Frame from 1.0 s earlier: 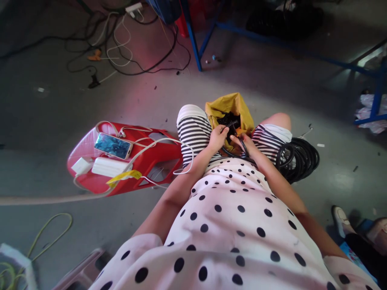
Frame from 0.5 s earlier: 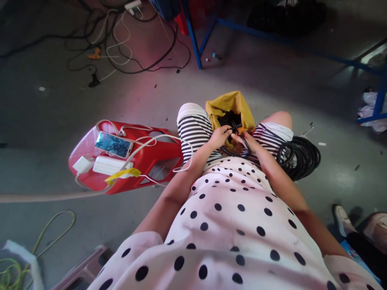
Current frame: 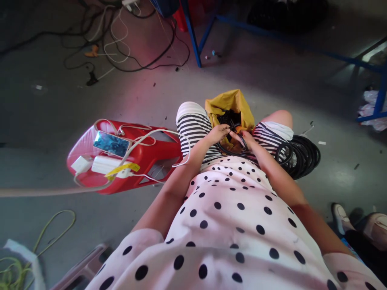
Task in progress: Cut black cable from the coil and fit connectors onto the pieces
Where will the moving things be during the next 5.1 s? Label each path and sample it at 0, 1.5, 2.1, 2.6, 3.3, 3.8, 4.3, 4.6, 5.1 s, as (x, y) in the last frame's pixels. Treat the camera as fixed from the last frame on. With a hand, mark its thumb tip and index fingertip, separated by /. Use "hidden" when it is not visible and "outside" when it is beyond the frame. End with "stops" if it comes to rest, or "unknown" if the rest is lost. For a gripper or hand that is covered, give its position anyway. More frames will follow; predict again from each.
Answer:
long black cable: (227, 132) (219, 121) (221, 127) (221, 127) (221, 126) (222, 128) (226, 132) stops
left hand: (233, 131)/(229, 132) (221, 115)/(218, 123) (226, 124)/(226, 129) (226, 125)/(227, 129) (225, 123)/(227, 126) (228, 126)/(229, 128) (229, 129)/(229, 132) (232, 123)/(228, 128) (231, 124)/(227, 128)
right hand: (225, 135)/(238, 137) (236, 127)/(241, 135) (226, 131)/(236, 137) stops

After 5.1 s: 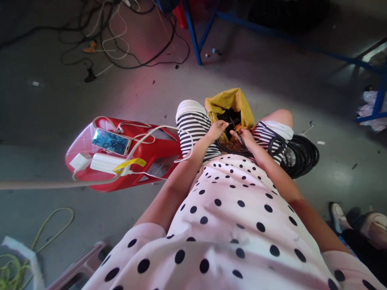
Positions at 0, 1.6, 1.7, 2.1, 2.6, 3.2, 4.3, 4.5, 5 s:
black-handled scissors: (239, 135) (290, 157) (290, 159) (272, 146) (255, 136) (330, 168) (302, 178) (295, 174) (294, 175)
long black cable: (225, 128) (197, 129) (195, 128) (206, 125) (212, 129) (193, 126) (229, 136) (232, 139) (234, 137)
left hand: (231, 122)/(227, 127) (167, 95)/(181, 111) (165, 95)/(179, 111) (182, 96)/(193, 108) (200, 105)/(207, 113) (179, 89)/(186, 104) (230, 113)/(230, 125) (233, 120)/(234, 128) (240, 118)/(238, 126)
right hand: (226, 132)/(237, 136) (302, 155)/(282, 156) (303, 158)/(283, 159) (278, 139)/(266, 147) (253, 125)/(249, 137) (331, 158)/(318, 163) (306, 165)/(300, 173) (300, 160)/(295, 168) (293, 158)/(289, 166)

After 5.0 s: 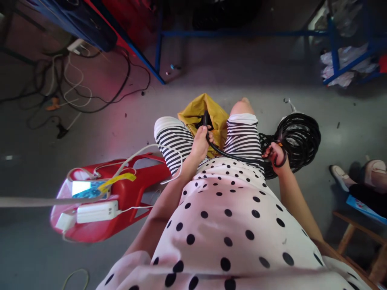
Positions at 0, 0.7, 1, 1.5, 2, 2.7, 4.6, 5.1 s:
black-handled scissors: (278, 154) (218, 138) (219, 142) (214, 137) (214, 136) (214, 134) (218, 138) hidden
long black cable: (209, 140) (196, 134) (198, 130) (197, 130) (199, 131) (198, 132) (191, 128) (196, 131)
left hand: (207, 121)/(209, 128) (198, 133)/(199, 133) (199, 130)/(200, 127) (199, 130)/(201, 126) (202, 130)/(204, 131) (202, 126)/(203, 130) (195, 125)/(194, 126) (202, 129)/(197, 131)
right hand: (270, 140)/(272, 147) (206, 137)/(217, 141) (204, 141)/(216, 141) (198, 136)/(209, 138) (199, 137)/(213, 137) (199, 133)/(214, 135) (203, 139)/(215, 139) unknown

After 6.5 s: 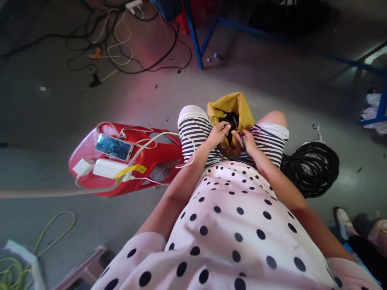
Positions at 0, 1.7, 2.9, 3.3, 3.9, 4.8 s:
long black cable: (226, 129) hidden (227, 131) (226, 130) (219, 132) (227, 126)
right hand: (227, 129)/(238, 136) (226, 142)/(239, 144) (226, 140)/(237, 142) (225, 138)/(238, 142) (224, 144)/(236, 143) (229, 138)/(240, 141)

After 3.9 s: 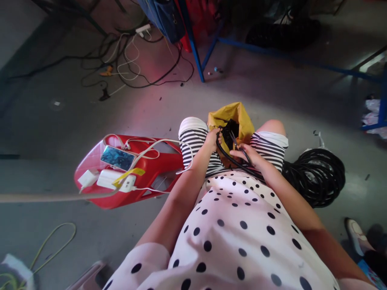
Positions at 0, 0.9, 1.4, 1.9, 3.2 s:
long black cable: (220, 141) (227, 135) (228, 135) (230, 138) (224, 142)
left hand: (223, 127)/(221, 130) (236, 133)/(229, 135) (235, 133)/(230, 135) (241, 138)/(233, 140) (230, 131)/(228, 134)

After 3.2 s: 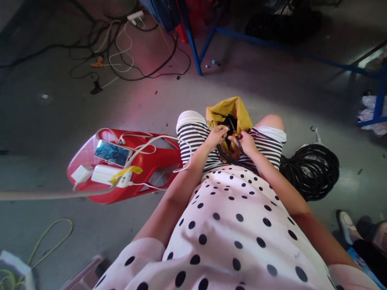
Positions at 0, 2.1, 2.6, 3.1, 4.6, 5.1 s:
black-handled scissors: (238, 139) hidden hidden (300, 128) (241, 151) (245, 145)
long black cable: (222, 137) (257, 154) (257, 156) (255, 156) (217, 114) (219, 126)
left hand: (229, 126)/(226, 129) (262, 152)/(260, 162) (260, 153)/(258, 163) (263, 149)/(261, 158) (221, 104)/(218, 116) (225, 127)/(224, 126)

